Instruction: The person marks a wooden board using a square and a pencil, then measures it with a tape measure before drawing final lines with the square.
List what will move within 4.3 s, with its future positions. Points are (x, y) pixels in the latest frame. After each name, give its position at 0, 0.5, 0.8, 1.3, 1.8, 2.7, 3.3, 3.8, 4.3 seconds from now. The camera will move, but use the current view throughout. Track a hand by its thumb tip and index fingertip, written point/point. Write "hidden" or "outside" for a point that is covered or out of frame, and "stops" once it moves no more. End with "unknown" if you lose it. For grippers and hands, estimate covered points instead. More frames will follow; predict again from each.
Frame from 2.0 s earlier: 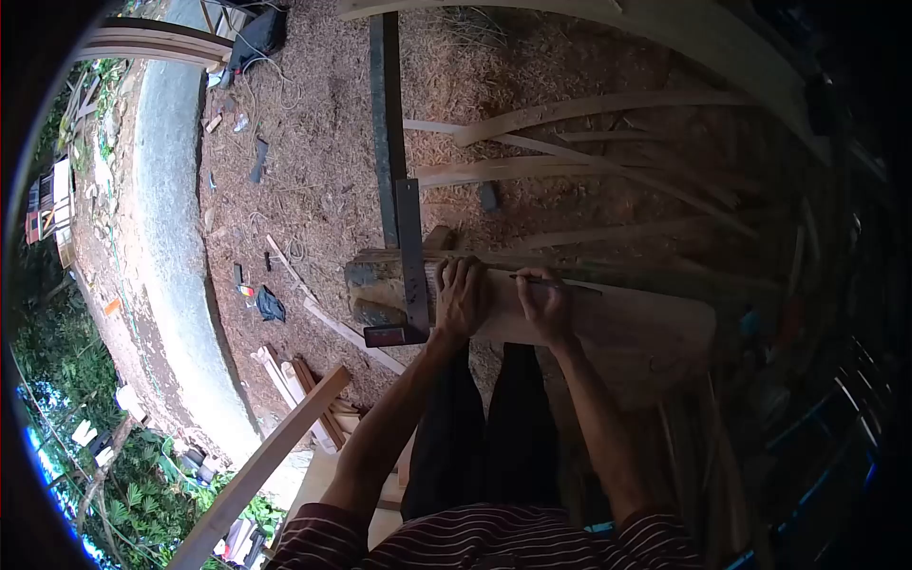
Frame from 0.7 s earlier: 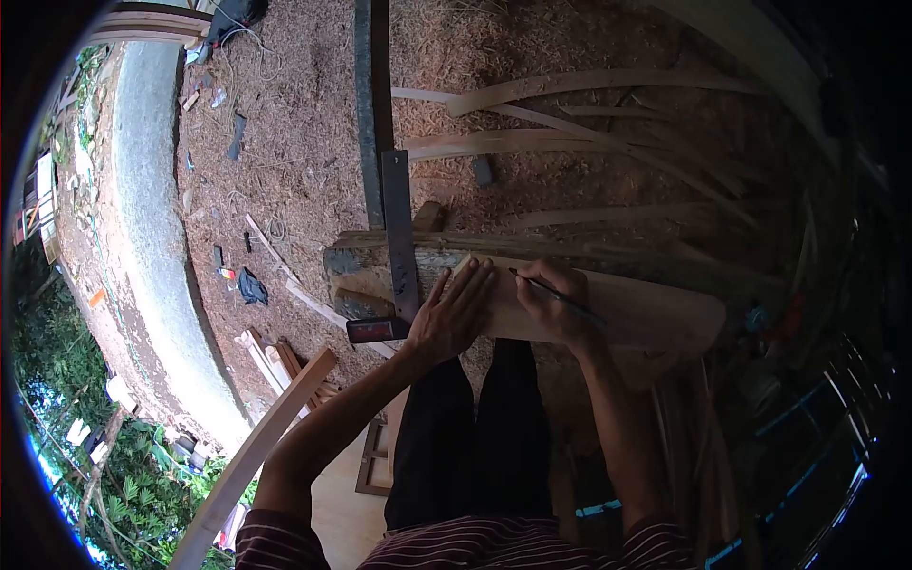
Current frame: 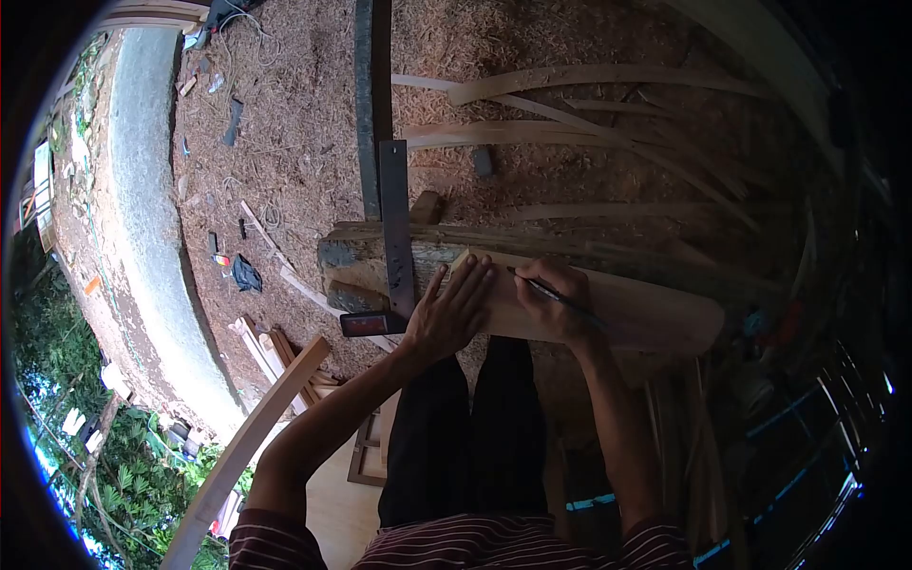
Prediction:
metal try square with red handle: (398, 247) (398, 247) (398, 247) (398, 247) (398, 247) (398, 247) (404, 251) (372, 302) (480, 319)
dark pencil: (557, 296) (555, 294) (556, 295) (557, 295) (556, 295) (557, 280) (543, 331) (491, 313) (518, 352)
right hand: (521, 279)/(527, 276) (518, 280)/(523, 275) (518, 279)/(522, 274) (517, 279)/(523, 276) (517, 278)/(523, 274) (553, 298)/(547, 301) (540, 354)/(545, 349) (491, 350)/(499, 337) (489, 377)/(487, 379)

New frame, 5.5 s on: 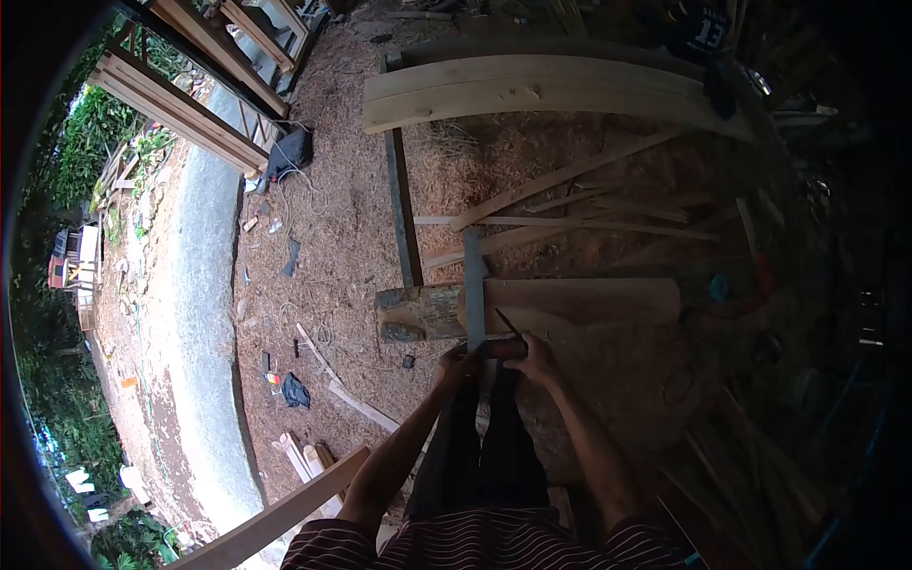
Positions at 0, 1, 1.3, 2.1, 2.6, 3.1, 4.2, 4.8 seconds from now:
dark pencil: (510, 326) (512, 326) (513, 323) (499, 347) (494, 350) (497, 353) stops
left hand: (474, 351)/(477, 353) (490, 348)/(474, 297) (486, 349)/(477, 300) (479, 273)/(473, 262) (477, 287)/(471, 290) stops
right hand: (504, 364)/(512, 342) (519, 349)/(528, 326) (518, 349)/(525, 325) (515, 347)/(503, 315) (513, 347)/(502, 332) (511, 347)/(505, 337) (513, 357)/(505, 336) (513, 356)/(505, 336)

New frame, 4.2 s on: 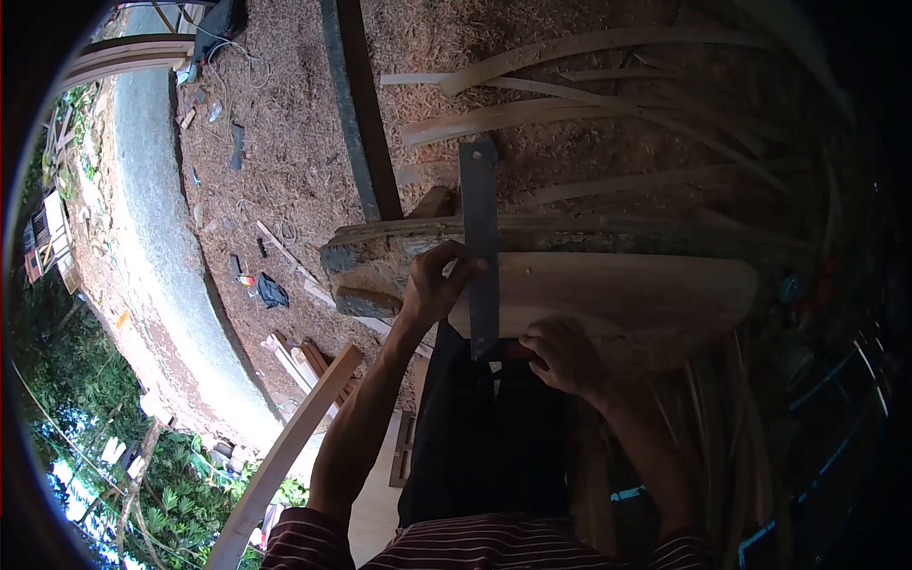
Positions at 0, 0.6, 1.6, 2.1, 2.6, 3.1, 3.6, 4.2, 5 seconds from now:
dark pencil: (504, 370) (504, 371) (501, 374) (487, 331) (489, 328) (490, 329) (491, 331) (502, 368) (495, 368)
right hand: (532, 363)/(527, 343) (533, 364)/(527, 344) (538, 364)/(535, 337) (512, 362)/(501, 309) (516, 359)/(501, 306) (514, 361)/(500, 305) (512, 361)/(501, 306) (533, 363)/(531, 342) (530, 366)/(532, 342)

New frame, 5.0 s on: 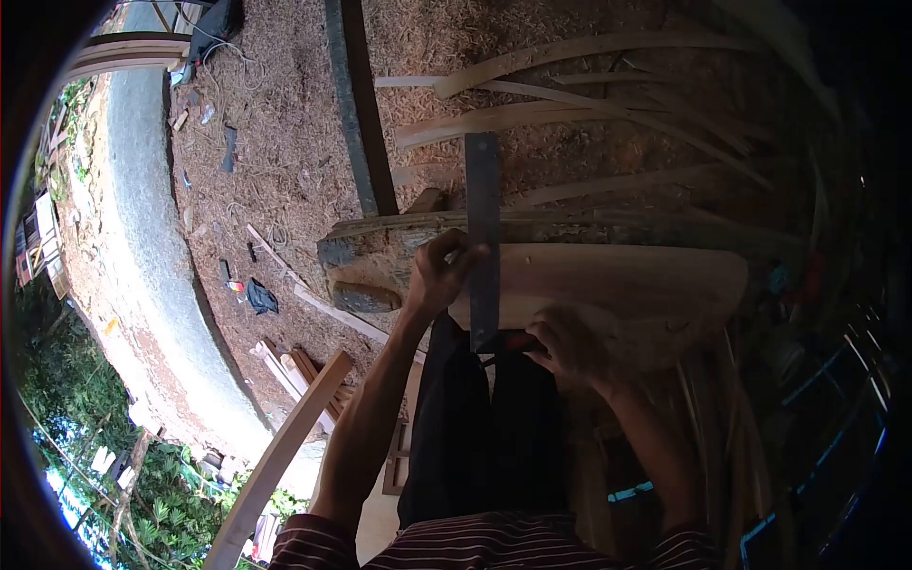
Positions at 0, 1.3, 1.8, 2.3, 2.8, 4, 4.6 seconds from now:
dark pencil: (496, 359) (498, 358) (501, 333) (499, 331) (499, 340) (543, 306) (538, 314)
left hand: (484, 248)/(472, 252) (481, 251)/(469, 258) (468, 252)/(458, 238) (477, 309)/(483, 260) (489, 333)/(485, 260) (484, 321)/(484, 254) (482, 319)/(483, 254)
right hand: (531, 358)/(533, 332) (530, 353)/(503, 322) (526, 339)/(503, 306) (532, 342)/(503, 308) (530, 356)/(503, 310) (531, 308)/(532, 289) (518, 300)/(521, 282)

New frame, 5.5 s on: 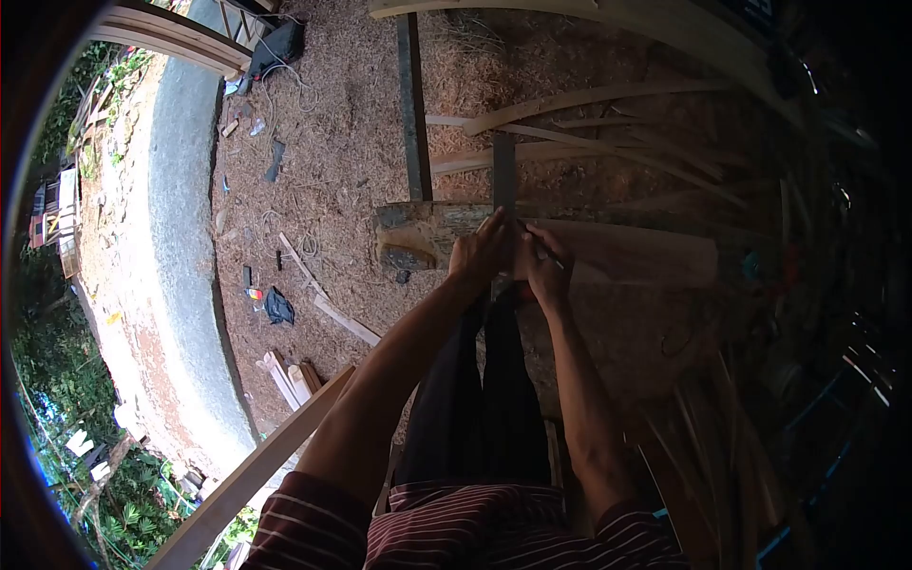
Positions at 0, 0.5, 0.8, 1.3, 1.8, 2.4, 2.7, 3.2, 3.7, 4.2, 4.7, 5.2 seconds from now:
dark pencil: (543, 247) (541, 244) (540, 246) (543, 249) (540, 247) (537, 252) (536, 252) (535, 264) (530, 274) (529, 288) (528, 295) (526, 298)
right hand: (529, 235)/(529, 226) (527, 232)/(528, 225) (525, 233)/(526, 226) (528, 234)/(530, 226) (527, 235)/(528, 228) (524, 235)/(525, 228) (524, 239)/(526, 232) (522, 253)/(525, 245) (520, 265)/(525, 257) (523, 279)/(526, 273) (521, 291)/(522, 281) (520, 294)/(522, 286)

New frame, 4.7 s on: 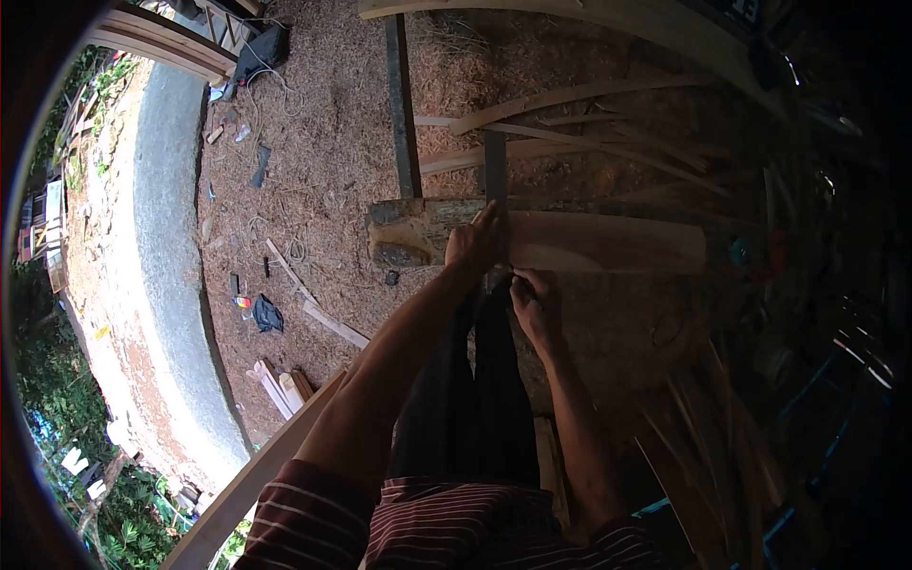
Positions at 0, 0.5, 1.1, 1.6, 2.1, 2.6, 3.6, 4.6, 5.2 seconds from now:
metal try square with red handle: (497, 209) (498, 211) (499, 212) (497, 209) (496, 210) (482, 242) (395, 278) (383, 206) (380, 199)
dark pencil: (524, 285) (523, 288) (530, 244) (532, 222) (534, 268) (519, 286) (476, 319) (423, 263) (429, 277)
left hand: (497, 264)/(496, 215) (494, 258)/(494, 214) (493, 259)/(497, 211) (498, 260)/(497, 214) (495, 268)/(501, 212) (487, 286)/(470, 271) (404, 307)/(401, 289) (382, 249)/(374, 224) (377, 244)/(366, 226)
right hand: (518, 281)/(518, 272) (517, 284)/(518, 276) (512, 258)/(519, 257) (510, 242)/(521, 243) (529, 292)/(528, 272) (525, 313)/(520, 290) (465, 332)/(462, 305) (423, 269)/(421, 247) (424, 290)/(428, 266)

